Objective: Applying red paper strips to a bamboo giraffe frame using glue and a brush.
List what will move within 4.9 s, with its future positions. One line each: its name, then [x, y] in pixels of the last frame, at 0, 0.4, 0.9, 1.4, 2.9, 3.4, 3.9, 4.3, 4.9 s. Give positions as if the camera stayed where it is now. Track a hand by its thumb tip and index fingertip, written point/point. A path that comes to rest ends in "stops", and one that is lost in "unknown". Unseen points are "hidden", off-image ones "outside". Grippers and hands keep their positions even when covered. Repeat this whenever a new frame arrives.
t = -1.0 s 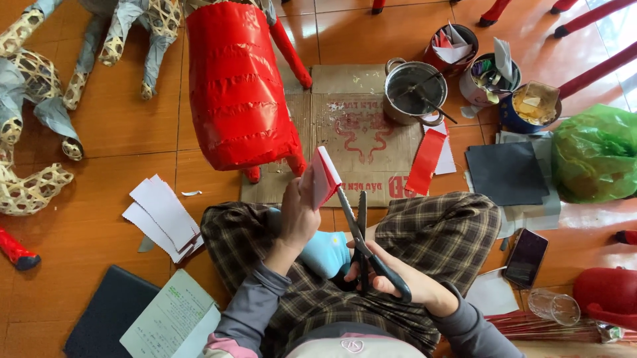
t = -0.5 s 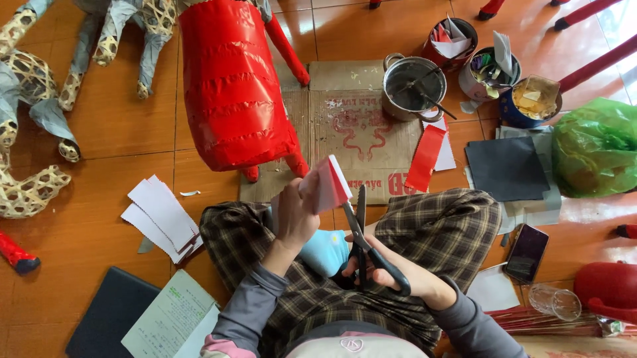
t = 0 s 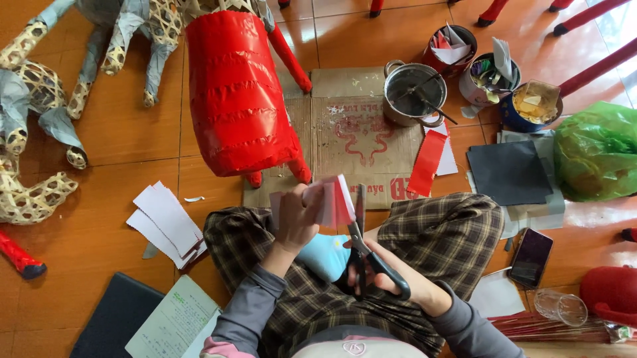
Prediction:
black-handled scissors: [359, 244] [354, 235] [392, 146] [403, 133] stops
stack of red-and-white paper strips: [328, 202] [331, 205] [352, 178] [350, 198] [354, 182] [354, 174] [362, 175] stops
thin glue brush: [422, 83] [422, 83] [422, 83] [422, 83] [436, 84] [408, 116] [387, 121] [344, 126] [357, 165]
left hand: [325, 196]/[323, 182] [325, 187]/[316, 199] [343, 154]/[341, 151] [359, 166]/[367, 168] [337, 187]/[339, 186] [337, 178]/[334, 178] [340, 179]/[338, 176] [335, 177]/[331, 167] [328, 185]/[337, 178]
right hand: [376, 278]/[345, 247] [374, 263]/[340, 240] [390, 170]/[396, 156] [356, 151]/[353, 154] [449, 72]/[448, 71] [413, 137]/[417, 130] [397, 125]/[394, 126] [366, 143]/[359, 138] [381, 167]/[377, 169]

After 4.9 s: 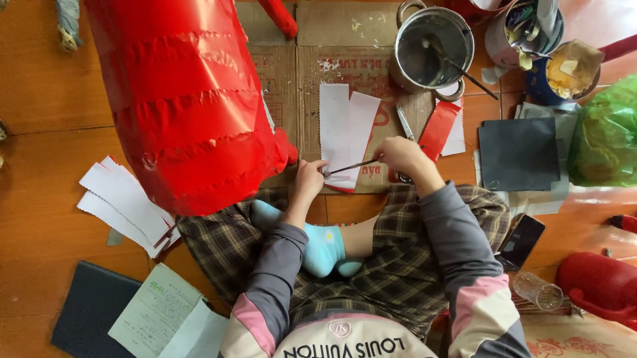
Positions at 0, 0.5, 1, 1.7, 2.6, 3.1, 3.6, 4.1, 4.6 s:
thin glue brush: [353, 166] [372, 171] [353, 107] [367, 103] [454, 89] stops
single red paper strip: hidden hidden hidden hidden [345, 138] [345, 177] [334, 180] [347, 203] [166, 37]
left hand: [315, 174]/[327, 164] [333, 187]/[337, 173] [347, 203]/[337, 175] [345, 203]/[337, 174] [333, 169]/[340, 159] [329, 216]/[334, 210] [331, 238]/[336, 232] [332, 288]/[333, 282] outside/[36, 87]
right hand: [380, 160]/[375, 161] [401, 165]/[394, 165] [375, 124]/[366, 117] [387, 119]/[381, 117] [367, 124]/[369, 113] [351, 150]/[345, 144] [331, 157]/[328, 148] [331, 150]/[322, 151] outside

